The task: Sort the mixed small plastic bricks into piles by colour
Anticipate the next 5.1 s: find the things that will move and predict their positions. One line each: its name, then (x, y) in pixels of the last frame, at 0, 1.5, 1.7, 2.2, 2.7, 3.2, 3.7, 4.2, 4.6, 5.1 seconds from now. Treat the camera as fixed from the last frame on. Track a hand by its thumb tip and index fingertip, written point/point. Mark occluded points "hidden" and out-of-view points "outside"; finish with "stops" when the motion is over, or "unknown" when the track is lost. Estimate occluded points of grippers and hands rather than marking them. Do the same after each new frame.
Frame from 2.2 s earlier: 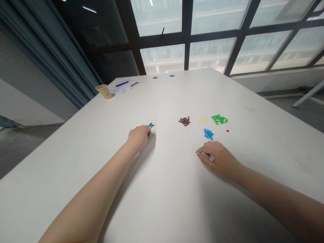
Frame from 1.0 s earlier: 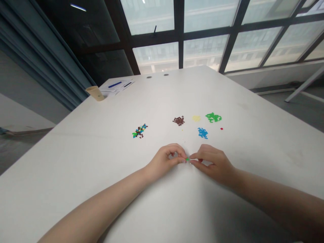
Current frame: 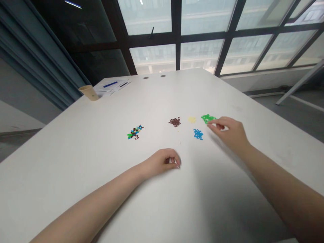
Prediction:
left hand: (179, 166)/(180, 167) (134, 136)/(133, 138) (137, 136)/(134, 138) (125, 141)/(127, 139) (135, 138)/(133, 139) (162, 149)/(161, 150) (183, 167)/(180, 164) (186, 168)/(181, 167) (188, 170)/(183, 169) (182, 160)/(182, 164)
right hand: (211, 126)/(209, 127) (221, 126)/(214, 125) (221, 127)/(214, 126) (207, 139)/(209, 144) (193, 167)/(200, 171) (193, 167)/(200, 171) (191, 167)/(199, 171) (189, 169)/(186, 167) (188, 169)/(187, 170) (190, 163)/(190, 166)

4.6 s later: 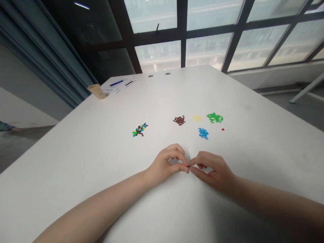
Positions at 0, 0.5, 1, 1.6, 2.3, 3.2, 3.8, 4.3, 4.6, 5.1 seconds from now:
small brown brick: (188, 166) (191, 161) (187, 160) (188, 159) (186, 125) hidden hidden hidden hidden hidden
small brown brick: hidden hidden hidden hidden hidden hidden hidden (183, 150) (185, 155) (188, 159)
left hand: (192, 170)/(187, 169) (186, 160)/(187, 164) (185, 160)/(188, 164) (186, 159)/(187, 163) (184, 166)/(189, 168) (143, 135)/(146, 135) (144, 134)/(144, 138) (183, 152)/(182, 154) (185, 156)/(184, 160) (187, 159)/(185, 162)
right hand: (192, 169)/(191, 170) (194, 163)/(194, 166) (190, 162)/(190, 165) (190, 159)/(187, 158) (188, 127)/(186, 127) (185, 126)/(187, 130) (187, 160)/(189, 166) (190, 160)/(191, 167) (191, 159)/(188, 156) (192, 160)/(189, 160)

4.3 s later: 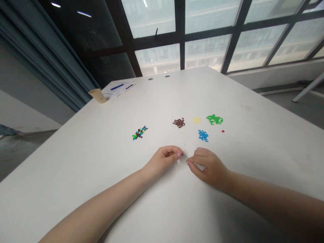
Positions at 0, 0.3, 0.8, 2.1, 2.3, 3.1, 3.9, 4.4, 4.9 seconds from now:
small brown brick: (182, 153) (185, 159) (188, 162) (185, 127) (184, 128) hidden hidden hidden hidden
left hand: (183, 155)/(182, 157) (185, 159)/(184, 164) (187, 162)/(185, 165) (186, 170)/(188, 170) (186, 170)/(188, 170) (137, 136)/(142, 137) (139, 135)/(142, 139) (151, 134)/(153, 134) (182, 166)/(178, 164)
right hand: (190, 163)/(191, 170) (191, 162)/(187, 160) (192, 163)/(188, 163) (186, 128)/(185, 128) (186, 128)/(185, 129) (188, 143)/(188, 145) (188, 159)/(188, 163) (188, 159)/(188, 164) (188, 161)/(187, 166)

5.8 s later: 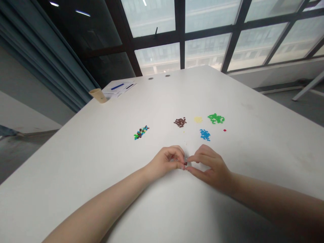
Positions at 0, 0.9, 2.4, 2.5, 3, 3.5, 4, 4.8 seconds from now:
small brown brick: (185, 164) (190, 125) hidden hidden hidden hidden hidden hidden
long brown brick: hidden hidden hidden hidden (175, 141) (188, 159) (189, 161) (192, 163)
left hand: (187, 168)/(182, 166) (185, 169)/(184, 170) (138, 136)/(141, 136) (138, 136)/(140, 136) (173, 142)/(174, 137) (190, 163)/(185, 159) (191, 164)/(185, 160) (192, 167)/(187, 161)
right hand: (190, 167)/(189, 163) (192, 124)/(191, 125) (197, 168)/(197, 174) (197, 168)/(197, 174) (196, 167)/(196, 172) (195, 166)/(195, 171) (195, 164)/(196, 169) (196, 165)/(194, 162)

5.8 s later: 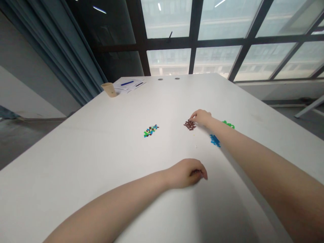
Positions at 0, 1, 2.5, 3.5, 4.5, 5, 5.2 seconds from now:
small brown brick: (158, 127) hidden (200, 160) (203, 163) (195, 131) hidden hidden
left hand: (199, 174)/(209, 181) (159, 128)/(160, 128) (205, 162)/(202, 161) (206, 163)/(203, 163) (202, 172)/(207, 172) (167, 137)/(170, 137) (146, 131)/(147, 132)
right hand: (190, 120)/(191, 120) (200, 171)/(209, 180) (204, 175)/(212, 181) (210, 165)/(206, 165) (196, 131)/(197, 131) (195, 131)/(196, 133) (198, 156)/(198, 160)

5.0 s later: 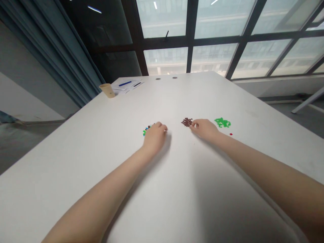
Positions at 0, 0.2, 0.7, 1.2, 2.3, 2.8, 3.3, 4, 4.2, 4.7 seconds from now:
long green brick: hidden hidden (146, 129) (198, 147) (203, 149) (227, 126) (227, 123) hidden hidden hidden
small blue brick: hidden hidden hidden hidden hidden hidden (161, 122) (157, 123) (165, 128) (204, 150)
left hand: (165, 134)/(167, 134) (144, 130)/(145, 131) (151, 131)/(148, 131) (196, 148)/(201, 147) (198, 151)/(201, 151) (202, 157)/(203, 155) (194, 148)/(194, 147) (155, 128)/(156, 127) (158, 126)/(160, 125) (196, 158)/(198, 151)
right hand: (192, 128)/(192, 130) (194, 151)/(195, 155) (197, 168)/(198, 172) (198, 171)/(197, 171) (209, 147)/(206, 147) (230, 128)/(229, 128) (229, 122)/(228, 124) (202, 184)/(208, 187) stops

